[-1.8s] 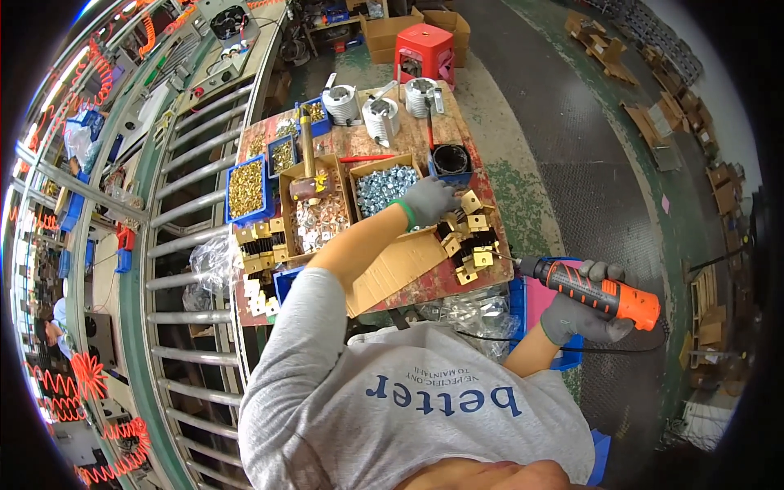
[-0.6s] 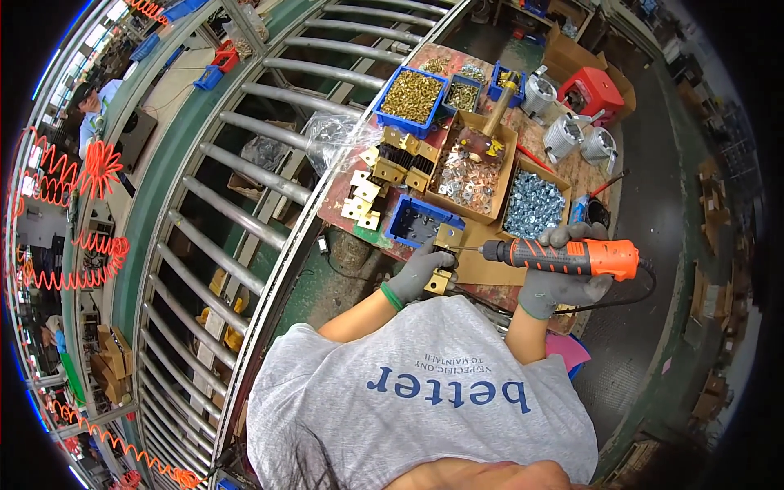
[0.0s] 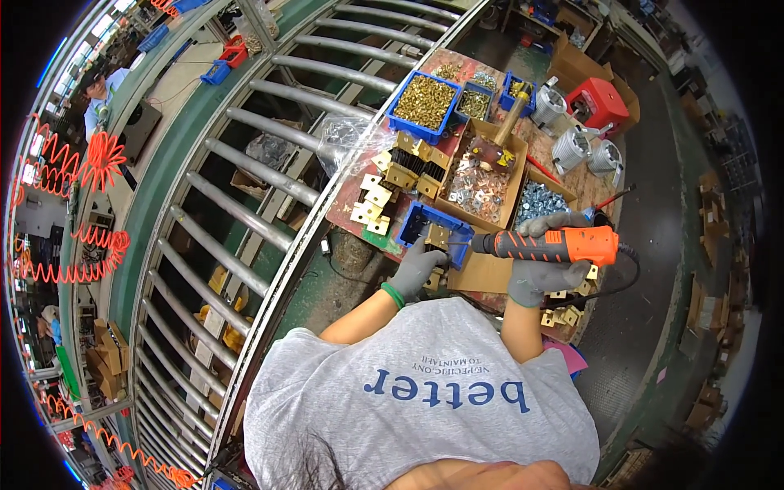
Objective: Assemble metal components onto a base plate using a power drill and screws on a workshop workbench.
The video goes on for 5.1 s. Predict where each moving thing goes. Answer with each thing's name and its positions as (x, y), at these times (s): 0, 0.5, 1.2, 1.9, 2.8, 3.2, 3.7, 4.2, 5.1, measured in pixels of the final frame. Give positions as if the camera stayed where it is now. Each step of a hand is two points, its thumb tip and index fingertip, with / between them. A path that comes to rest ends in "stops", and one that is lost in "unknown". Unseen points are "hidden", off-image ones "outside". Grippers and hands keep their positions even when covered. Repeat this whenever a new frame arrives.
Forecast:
orange and black electric screwdriver: (551, 245) (547, 240) (549, 248) (543, 233) (610, 315) (627, 386) (619, 420) (625, 412) (630, 331)
brass component with black fins: (435, 255) (431, 248) (435, 244) (426, 239) (427, 150) stops
brass component with black fins: hidden hidden hidden hidden hidden hidden (569, 272) (570, 265) (513, 270)
left hand: (443, 256)/(441, 240) (436, 241)/(440, 238) (437, 229)/(446, 232) (429, 227)/(434, 224) (441, 161)/(431, 145) (498, 170)/(506, 162) (575, 274)/(590, 254) (568, 271)/(581, 250) (522, 265)/(527, 256)
right hand: (589, 272)/(569, 213) (581, 266)/(562, 213) (590, 277)/(570, 217) (573, 259)/(559, 205) (630, 360)/(644, 304) (632, 433)/(657, 392) (613, 465)/(642, 434) (623, 453)/(645, 425) (646, 374)/(660, 324)

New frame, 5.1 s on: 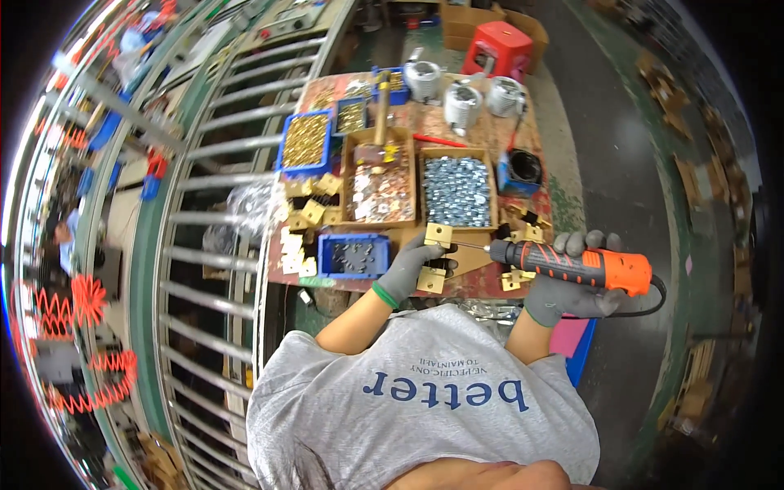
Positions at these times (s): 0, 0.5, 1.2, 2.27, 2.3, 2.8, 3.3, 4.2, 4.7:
orange and black electric screwdriver: (576, 265) (466, 233) (414, 214) (418, 223) (418, 224) (409, 223) (416, 209) (463, 222) (535, 252)
brass component with black fins: (435, 257) (382, 273) (358, 273) (358, 262) (358, 262) (361, 262) (347, 260) (301, 186) (318, 184)
left hand: (439, 249)/(446, 236) (386, 268)/(385, 248) (360, 265)/(361, 253) (355, 252)/(360, 243) (355, 252)/(360, 243) (358, 250)/(358, 239) (346, 248)/(343, 239) (313, 192)/(296, 174) (310, 191)/(301, 182)
right hand: (623, 304)/(614, 238) (526, 246)/(491, 185) (439, 223)/(419, 181) (469, 226)/(428, 178) (470, 225)/(428, 178) (449, 231)/(411, 185) (455, 216)/(424, 174) (518, 238)/(489, 182) (587, 290)/(581, 218)

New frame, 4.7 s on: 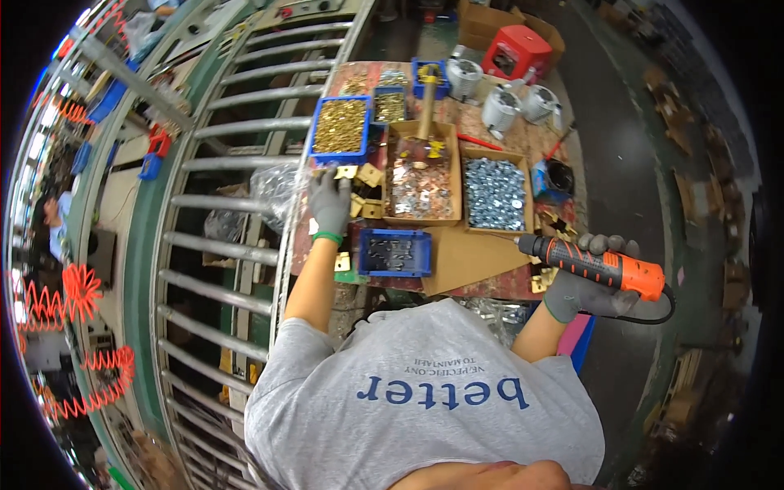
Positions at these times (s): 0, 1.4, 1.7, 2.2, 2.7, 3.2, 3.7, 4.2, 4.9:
orange and black electric screwdriver: (594, 265) (647, 352) (632, 297) (544, 246) (507, 242) (495, 230) (488, 228) (498, 231) (489, 230)
brass component with black fins: hidden (537, 212) (483, 253) (417, 269) (404, 271) (401, 265) (398, 259) (398, 256) (393, 253)
left hand: (345, 179)/(335, 169) (535, 222)/(549, 206) (493, 257)/(491, 232) (410, 262)/(427, 257) (404, 266)/(412, 255) (403, 267)/(404, 255) (396, 255)/(405, 251) (390, 243)/(404, 241) (386, 241)/(393, 239)
right hand: (634, 299)/(634, 240) (654, 394)/(675, 354) (658, 336)/(667, 284) (594, 262)/(572, 210) (562, 260)/(526, 206) (542, 247)/(500, 189) (525, 241)/(495, 192) (552, 241)/(514, 190) (535, 243)/(493, 193)

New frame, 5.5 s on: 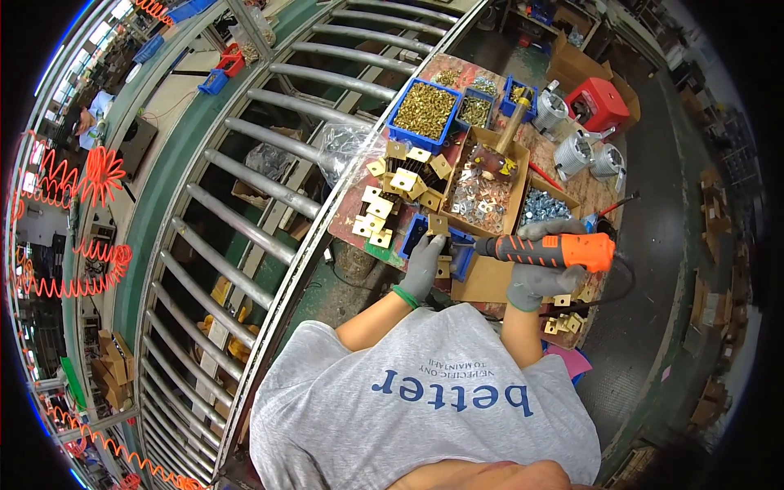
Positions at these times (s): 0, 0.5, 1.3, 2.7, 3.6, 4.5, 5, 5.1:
orange and black electric screwdriver: (549, 250) (589, 281) (633, 376) (633, 399) (575, 286) (546, 252) (558, 262) (557, 264)
brass component with black fins: (440, 246) (418, 149) (422, 155) stops
brass component with black fins: hidden hidden hidden (529, 288) (456, 272) (435, 263) (441, 254) (441, 254)
left hand: (440, 235)/(447, 233) (438, 162)/(424, 144) (471, 175)/(470, 152) (542, 310)/(546, 291) (470, 283)/(466, 262) (446, 267)/(443, 254) (442, 245)/(452, 245) (442, 243)/(452, 242)
right hand: (579, 276)/(562, 224) (618, 319)/(618, 263) (632, 430)/(666, 383) (632, 442)/(658, 406) (610, 317)/(601, 259) (570, 278)/(557, 226) (601, 288)/(578, 234) (601, 289)/(578, 233)

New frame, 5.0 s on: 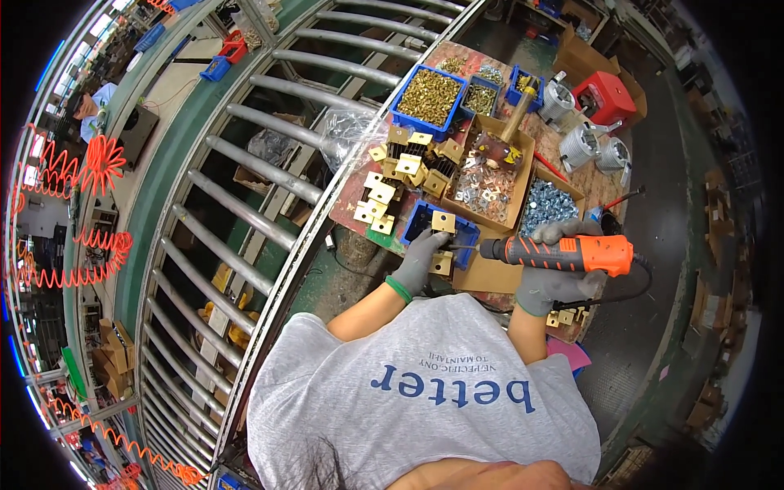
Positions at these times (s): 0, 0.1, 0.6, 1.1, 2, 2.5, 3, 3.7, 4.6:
orange and black electric screwdriver: (561, 252) (560, 254) (557, 253) (552, 246) (599, 283) (622, 336) (629, 397) (621, 424) (613, 314)
brass component with black fins: (442, 243) (442, 243) (443, 241) (434, 234) (445, 233) (487, 246) (506, 270) stops
brass component with black fins: hidden hidden hidden hidden hidden hidden (569, 273) (560, 270) (488, 285)
left hand: (443, 233)/(453, 233) (443, 231)/(453, 230) (443, 228)/(454, 226) (437, 227)/(438, 222) (448, 224)/(448, 215) (490, 262)/(492, 219) (520, 281)/(534, 272) (550, 273)/(559, 273) (500, 284)/(500, 264)
right hand: (605, 281)/(582, 224) (605, 282)/(582, 224) (597, 283)/(579, 221) (590, 277)/(561, 221) (624, 325)/(628, 264) (633, 386)/(658, 333) (624, 441)/(656, 405) (612, 464)/(642, 436) (639, 349)/(647, 295)

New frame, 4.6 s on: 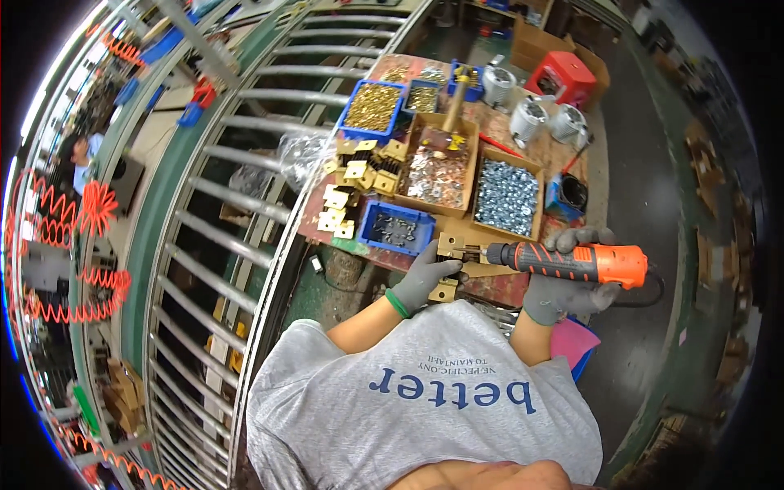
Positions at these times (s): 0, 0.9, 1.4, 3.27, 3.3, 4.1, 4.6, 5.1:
orange and black electric screwdriver: (572, 261) (499, 200) (483, 189) (471, 185) (469, 184) (469, 189) (466, 187) (455, 179)
brass component with black fins: (447, 267) (406, 251) (400, 249) (384, 237) stops
left hand: (459, 264)/(459, 246) (417, 246)/(419, 233) (410, 245)/(406, 232) (386, 224)/(391, 216) (387, 225)/(392, 216) (389, 223)/(392, 216) (388, 222)/(386, 211) (394, 225)/(392, 216)
right hand: (616, 293)/(607, 231) (555, 216)/(517, 163) (527, 205)/(494, 156) (504, 196)/(480, 159) (500, 195)/(479, 159) (524, 198)/(488, 150) (523, 201)/(480, 148) (503, 198)/(452, 155)

